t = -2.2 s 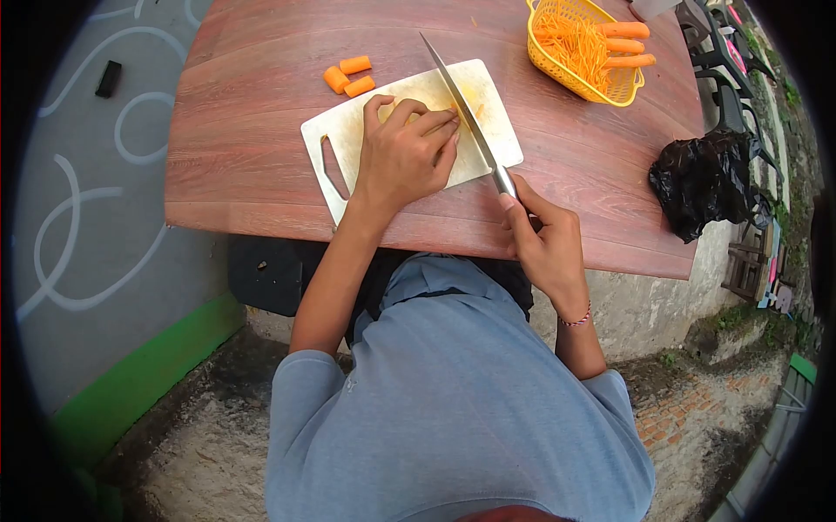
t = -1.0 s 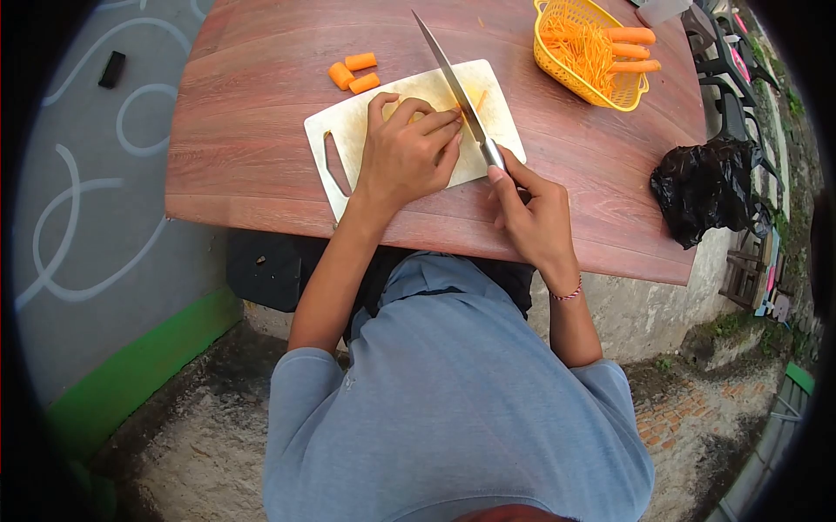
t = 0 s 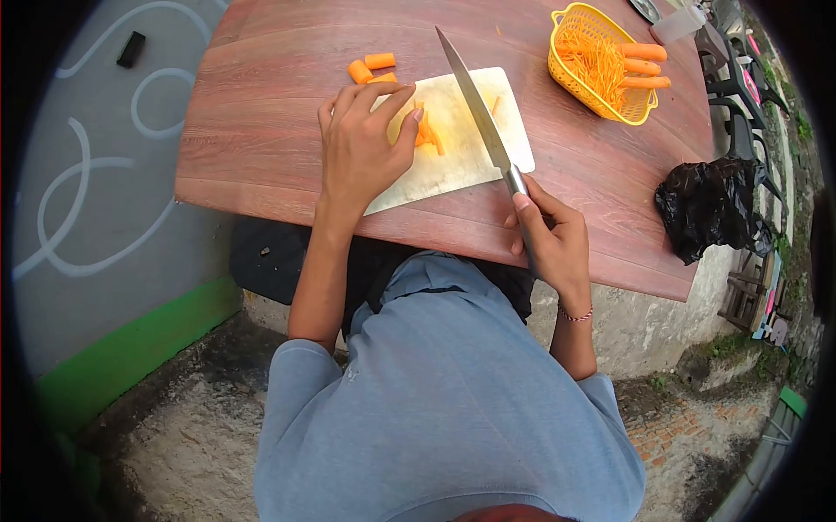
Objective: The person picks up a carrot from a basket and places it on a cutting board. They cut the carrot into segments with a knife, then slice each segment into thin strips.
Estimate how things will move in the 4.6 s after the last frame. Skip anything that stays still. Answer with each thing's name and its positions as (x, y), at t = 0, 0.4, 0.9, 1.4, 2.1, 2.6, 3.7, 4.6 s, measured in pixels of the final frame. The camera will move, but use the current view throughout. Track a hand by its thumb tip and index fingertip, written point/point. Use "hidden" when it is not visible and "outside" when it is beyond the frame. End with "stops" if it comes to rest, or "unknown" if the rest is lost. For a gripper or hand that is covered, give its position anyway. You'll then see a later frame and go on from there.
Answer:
steel kitchen knife: (492, 140) (508, 127) (499, 134) (497, 138) (493, 133) (488, 134) (483, 121) (486, 100)
carrot slices: (426, 132) (423, 127) (424, 127) (473, 121) (472, 118) (471, 120) hidden (467, 118)
left hand: (419, 117)/(415, 94) (418, 119)/(412, 99) (421, 113)/(409, 102) (473, 109)/(465, 101) (461, 141)/(466, 125) (460, 141)/(468, 123) unknown
right hand: (518, 196)/(514, 171) (526, 183)/(522, 163) (519, 192)/(515, 167) (518, 193)/(514, 170) (516, 190)/(510, 168) (514, 192)/(511, 170) (506, 171)/(501, 154) (507, 149)/(500, 132)

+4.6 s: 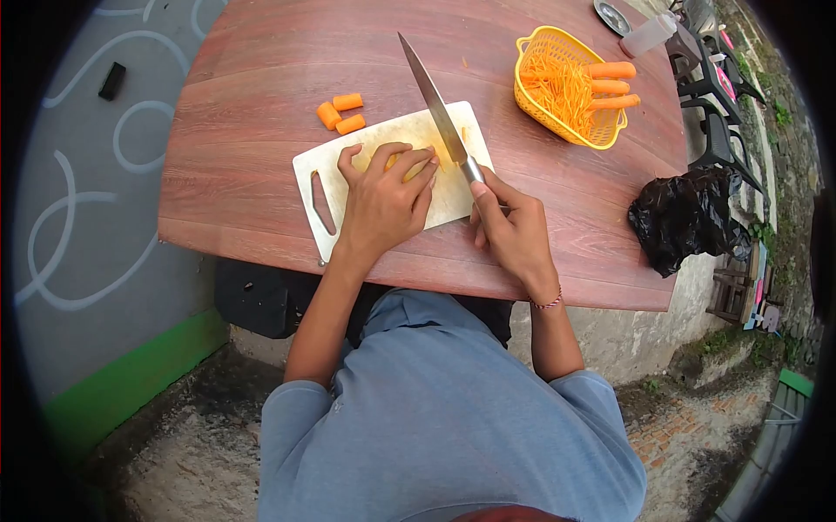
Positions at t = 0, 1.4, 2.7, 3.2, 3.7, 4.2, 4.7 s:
steel kitchen knife: (452, 138) (452, 132) (453, 165) stops
carrot slices: (434, 157) (435, 165) (391, 169) stops
left hand: (427, 183)/(435, 165) (428, 186)/(434, 173) (385, 154)/(375, 149) stops
right hand: (473, 187)/(467, 169) (473, 183)/(469, 162) (471, 212)/(471, 190) stops

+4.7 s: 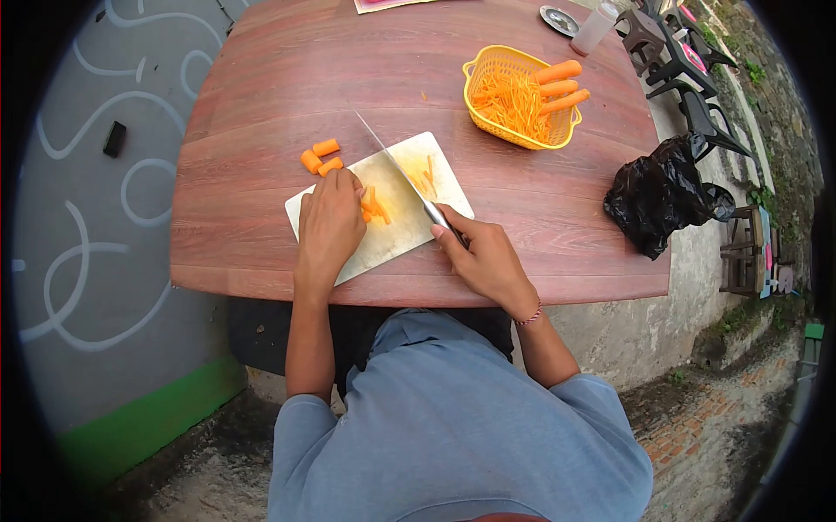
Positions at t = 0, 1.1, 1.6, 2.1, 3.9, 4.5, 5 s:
steel kitchen knife: (418, 193) (414, 191) (410, 191) (405, 170) (401, 177) stops
carrot slices: (370, 202) (398, 187) stops
left hand: (358, 190)/(351, 190) (394, 202)/(394, 188) (395, 207)/(398, 192) stops
right hand: (437, 231)/(439, 210) (438, 232)/(434, 216) (436, 234)/(432, 218) (429, 205)/(424, 196) (423, 219)/(419, 203) stops

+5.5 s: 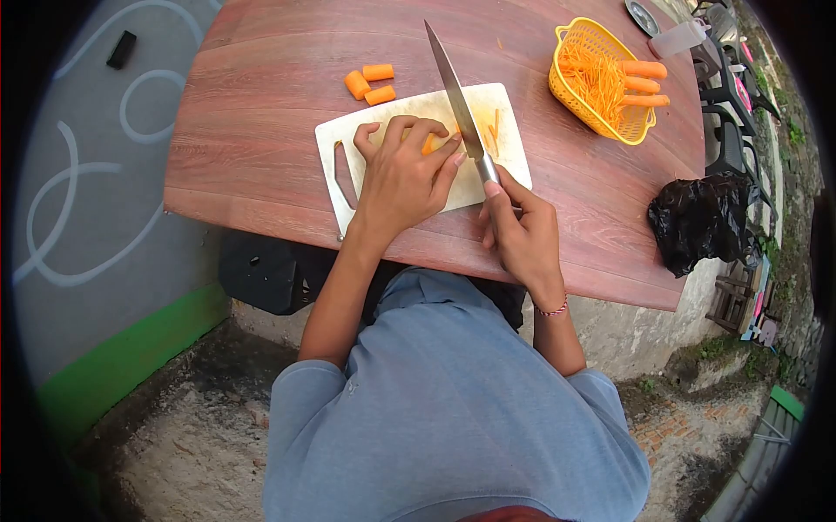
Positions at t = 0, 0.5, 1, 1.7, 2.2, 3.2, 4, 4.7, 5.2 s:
steel kitchen knife: (470, 133) (478, 140) (491, 147) (481, 151) (485, 138) (472, 144) (468, 132) (465, 150) (495, 156)
carrot slices: (460, 136) (458, 136) (456, 138) (457, 139) (456, 136) (456, 139) (456, 140) (416, 145) (424, 150)
left hand: (457, 159)/(456, 143) (456, 156)/(458, 142) (457, 158)/(455, 146) (458, 159)/(455, 145) (456, 158)/(457, 144) (456, 158)/(457, 142) (456, 158)/(455, 145) (448, 167)/(444, 150) (425, 152)/(427, 136)
right hand: (486, 187)/(483, 164) (498, 189)/(487, 173) (516, 193)/(502, 177) (503, 199)/(495, 180) (496, 189)/(498, 167) (489, 199)/(488, 176) (489, 182)/(485, 168) (489, 196)/(485, 176) (510, 203)/(507, 182)

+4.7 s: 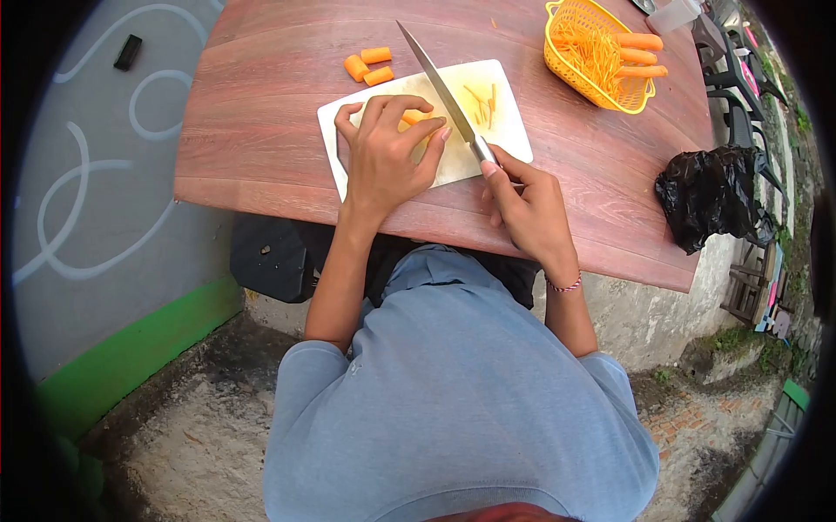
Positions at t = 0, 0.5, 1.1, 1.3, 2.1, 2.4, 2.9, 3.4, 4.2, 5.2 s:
steel kitchen knife: (461, 121) (492, 126) (488, 126) (488, 125) (485, 121) (470, 123) (473, 123) (468, 127) (470, 103) (464, 128)
carrot slices: (413, 119) (422, 125) (419, 132) (416, 132) (455, 117) (456, 119) (454, 117) stops
left hand: (445, 138)/(441, 123) (424, 127)/(425, 112) (427, 142)/(420, 120) (429, 138)/(422, 121) (454, 107)/(444, 96) (448, 128)/(443, 113) (450, 128)/(446, 115) (451, 127)/(446, 120) stops
right hand: (487, 164)/(484, 147) (509, 171)/(507, 153) (505, 172)/(504, 152) (505, 172)/(504, 152) (503, 171)/(502, 152) (492, 171)/(488, 153) (496, 173)/(491, 154) (492, 177)/(489, 157) (494, 145)/(485, 135) (480, 177)/(482, 155)

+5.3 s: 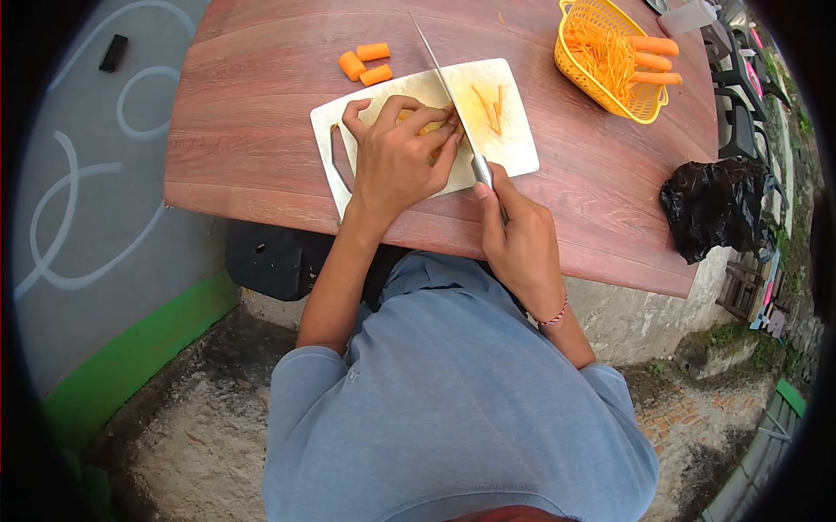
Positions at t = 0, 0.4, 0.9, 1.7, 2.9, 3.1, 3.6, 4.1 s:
steel kitchen knife: (468, 134) (476, 103) (467, 124) (468, 102) (463, 92) (491, 91) (458, 126) (480, 121)
carrot slices: (453, 119) (454, 119) (453, 121) (454, 122) (454, 124) (454, 124) (422, 140) hidden
left hand: (454, 137)/(452, 129) (454, 139)/(450, 130) (450, 137)/(451, 130) (451, 138)/(450, 129) (450, 140)/(451, 131) (451, 140)/(452, 132) (412, 144)/(411, 129) (466, 154)/(468, 128)
right hand: (479, 187)/(484, 163) (494, 149)/(487, 142) (488, 174)/(483, 160) (487, 150)/(482, 141) (483, 138)/(479, 129) (507, 138)/(503, 124) (480, 174)/(473, 158) (494, 188)/(506, 153)

